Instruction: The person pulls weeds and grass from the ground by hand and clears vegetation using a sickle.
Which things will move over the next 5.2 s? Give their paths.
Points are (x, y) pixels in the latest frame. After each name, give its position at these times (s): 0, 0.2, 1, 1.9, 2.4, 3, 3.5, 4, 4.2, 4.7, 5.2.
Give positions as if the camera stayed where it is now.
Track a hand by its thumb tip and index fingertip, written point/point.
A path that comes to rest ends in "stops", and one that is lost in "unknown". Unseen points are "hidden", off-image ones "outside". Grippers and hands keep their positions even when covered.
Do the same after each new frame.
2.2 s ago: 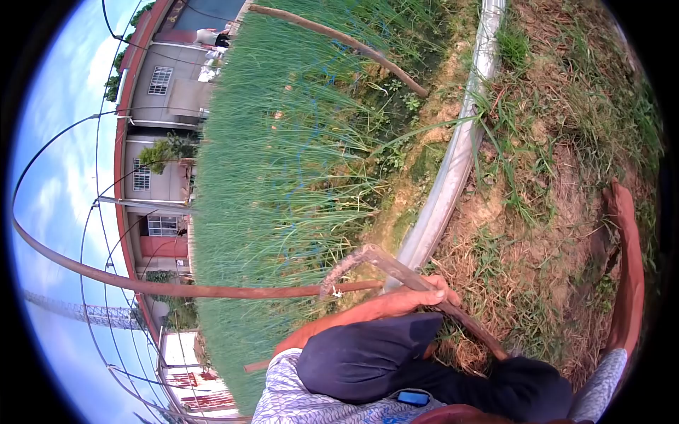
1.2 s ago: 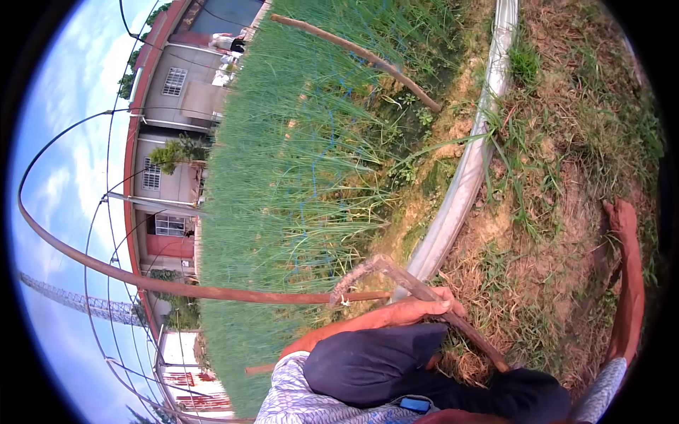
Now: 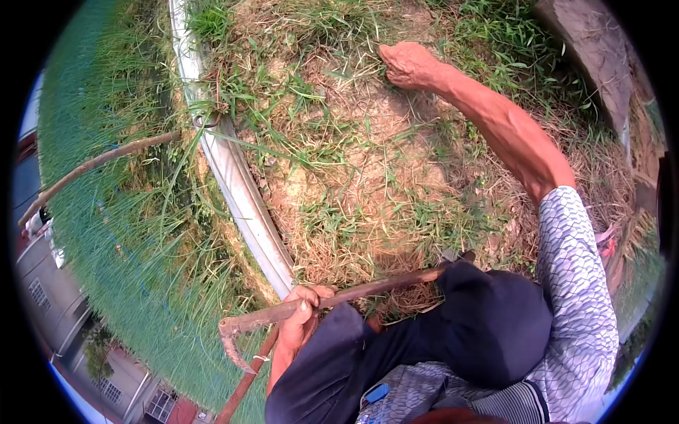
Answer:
sickle with wooden handle: (308, 304) (315, 301) (319, 299) (297, 307) (294, 306) (282, 305) (229, 260) (203, 206) (221, 210) (223, 216) (210, 211)
small handful of green weeds: (380, 66) (394, 179) (392, 214) hidden hidden hidden hidden hidden hidden hidden hidden
tuft of thin grass stems: (313, 143) (313, 143) (313, 143) (331, 152) (349, 173) (355, 243) hidden hidden hidden hidden hidden
left hand: (306, 305)/(316, 303) (305, 300)/(315, 300) (305, 297)/(315, 299) (306, 308)/(315, 304) (304, 306)/(312, 303) (303, 301)/(316, 297) (237, 281)/(254, 281) (255, 308)/(282, 265) (282, 296)/(291, 270) (273, 301)/(281, 279) (272, 308)/(277, 284)
right hand: (390, 63)/(394, 61) (417, 181)/(415, 173) (405, 178)/(405, 170) (354, 141)/(347, 133) (363, 174)/(354, 156) (362, 243)/(383, 231) (319, 296)/(324, 267) (297, 288)/(323, 272) (295, 269)/(319, 254) (303, 261)/(315, 253) (301, 254)/(312, 247)

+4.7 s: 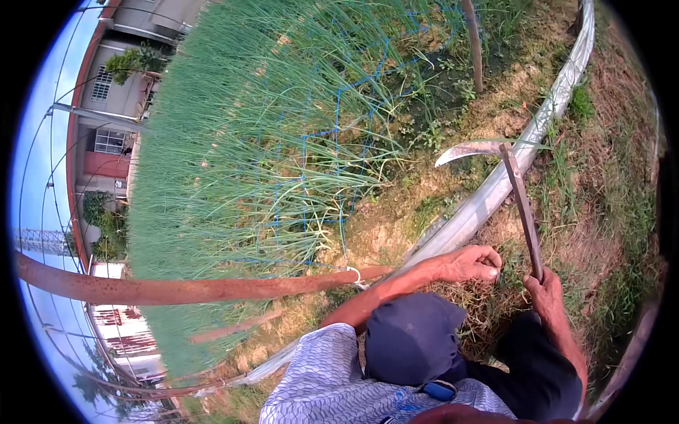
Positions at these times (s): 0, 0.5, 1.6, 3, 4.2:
sickle with wooden handle: (520, 196) (521, 184) (629, 217) (608, 249) (621, 277)
clump of half-dry grass: (611, 201) (611, 201) (611, 201) (611, 213) (596, 258)
left hand: (495, 275)/(500, 268) (483, 275)/(486, 265) (529, 308)/(545, 280) (611, 207)/(606, 204) (596, 248)/(597, 237)
right hand: (530, 278)/(533, 281) (532, 274)/(536, 278) (613, 253)/(611, 260) (587, 290)/(587, 296) (595, 305)/(598, 306)

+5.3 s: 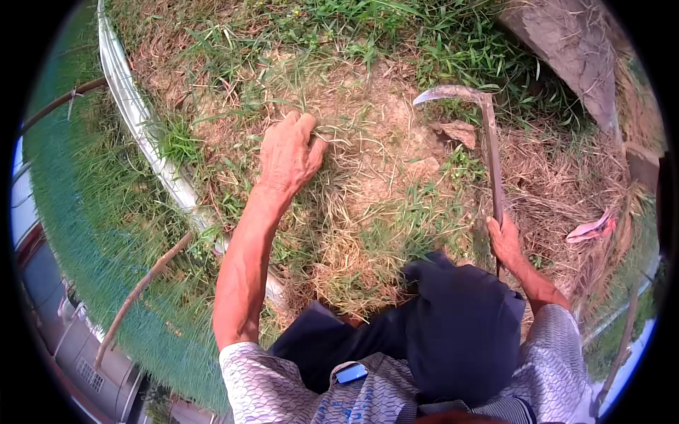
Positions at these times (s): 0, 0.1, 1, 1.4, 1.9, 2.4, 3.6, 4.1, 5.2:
sickle with wooden handle: (492, 148) (485, 133) (488, 163) (477, 131) (358, 65) (294, 70) (229, 96) (297, 61) (301, 119)
bunch of leafy weeds and straw: (297, 48) (297, 48) (344, 18) (316, 189) (218, 118) (194, 153) (150, 148) (223, 279) hidden
left hand: (324, 134)/(314, 128) (333, 96)/(321, 83) (342, 41)/(340, 52) (366, 192)/(360, 163) (257, 118)/(235, 114) (241, 170)/(237, 159) (191, 158)/(190, 165) (300, 229)/(286, 237) (234, 200)/(228, 208)
right hand: (489, 220)/(494, 219) (479, 207)/(484, 207) (474, 231)/(474, 232) (467, 207)/(471, 207) (394, 145)/(404, 138) (341, 132)/(352, 127) (292, 137)/(301, 130) (365, 141)/(378, 136) (369, 173)/(373, 164)

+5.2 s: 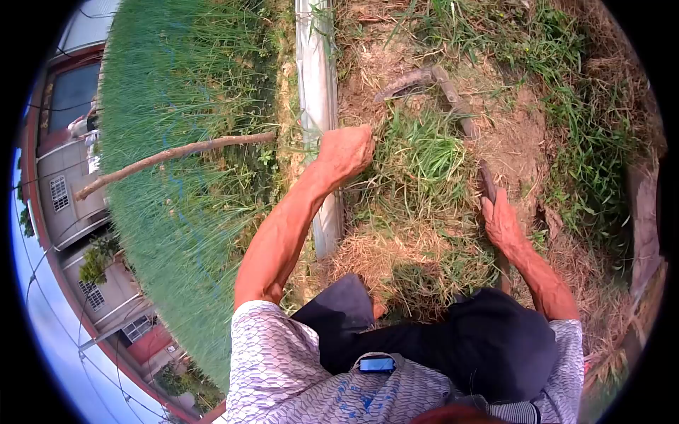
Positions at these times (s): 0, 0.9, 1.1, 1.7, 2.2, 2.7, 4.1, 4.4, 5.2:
sickle with wooden handle: (465, 122) (441, 134) (449, 137) (431, 140) (429, 143) (474, 176) (441, 135) (462, 142) (477, 148)
bunch of long green grass: (345, 132) (329, 138) (332, 159) (333, 160) (335, 163) (359, 182) (373, 205) (343, 177) (397, 193)
left hand: (375, 141)/(360, 142) (344, 148)/(341, 143) (363, 165)/(365, 160) (360, 172)/(358, 168) (363, 181)/(362, 176) (378, 214)/(375, 210) (395, 230)/(384, 219) (371, 189)/(359, 175) (406, 229)/(405, 213)
right hand: (487, 203)/(492, 199) (469, 208)/(479, 209) (474, 211)/(483, 210) (456, 212)/(468, 211) (457, 217)/(467, 215) (497, 250)/(506, 247) (480, 221)/(484, 220) (489, 229)/(496, 226) (505, 237)/(511, 230)

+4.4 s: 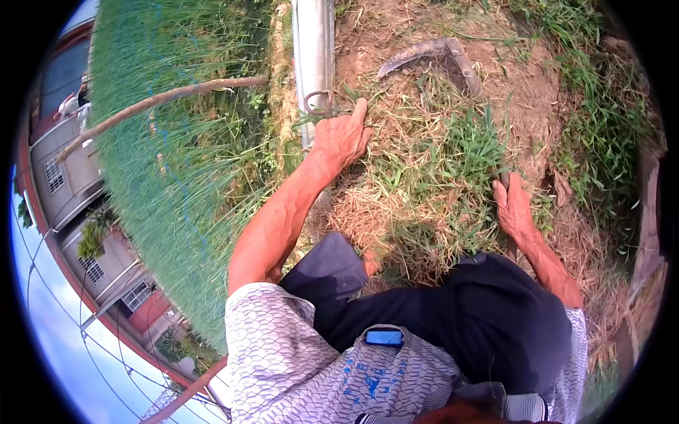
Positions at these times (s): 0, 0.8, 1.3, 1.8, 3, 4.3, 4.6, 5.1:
sickle with wooden handle: (471, 87) (488, 94) (491, 130) (519, 107) (538, 81) (548, 85) (534, 93) (531, 100)
bunch of long green grass: (337, 114) (398, 134) hidden hidden hidden hidden hidden hidden
left hand: (369, 128)/(356, 114) (406, 174)/(406, 156) (391, 176)/(388, 172) (426, 165)/(425, 154) (390, 235)/(391, 196) (479, 114)/(469, 98) outside (369, 11)/(366, 13)
right hand: (497, 184)/(504, 182) (514, 194)/(521, 188) (518, 210)/(526, 204) (525, 205)/(532, 203) (544, 193)/(548, 188) (554, 173)/(556, 176) (532, 187)/(531, 187) (513, 188)/(517, 190)

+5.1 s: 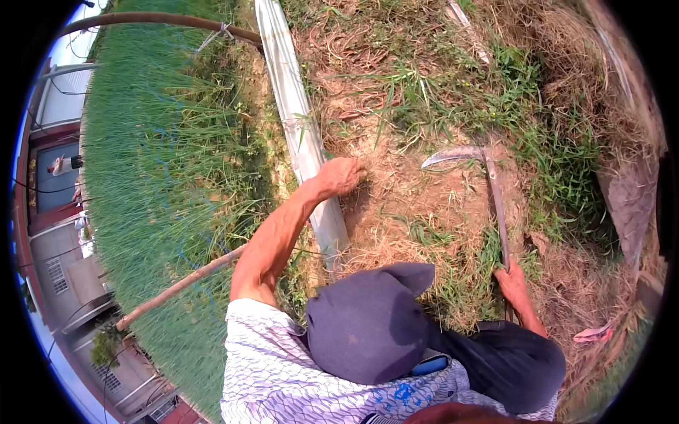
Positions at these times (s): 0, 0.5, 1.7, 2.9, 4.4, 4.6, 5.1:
sickle with wooden handle: (496, 196) (500, 204) (584, 186) (552, 166) (489, 93) (496, 109) (483, 91)
bunch of leafy green weeds: hidden (514, 82) (514, 82) (472, 127) (437, 83) stops
left hand: (362, 177)/(360, 177) (329, 129)/(325, 128) (507, 136)/(508, 96) (439, 144)/(450, 126) (418, 88)/(411, 88) stops
right hand: (499, 270)/(502, 269) (499, 281)/(505, 281) (551, 246)/(549, 253) (538, 227)/(532, 232) (502, 158)/(509, 163) (508, 172)/(511, 179) (499, 154)/(504, 160)

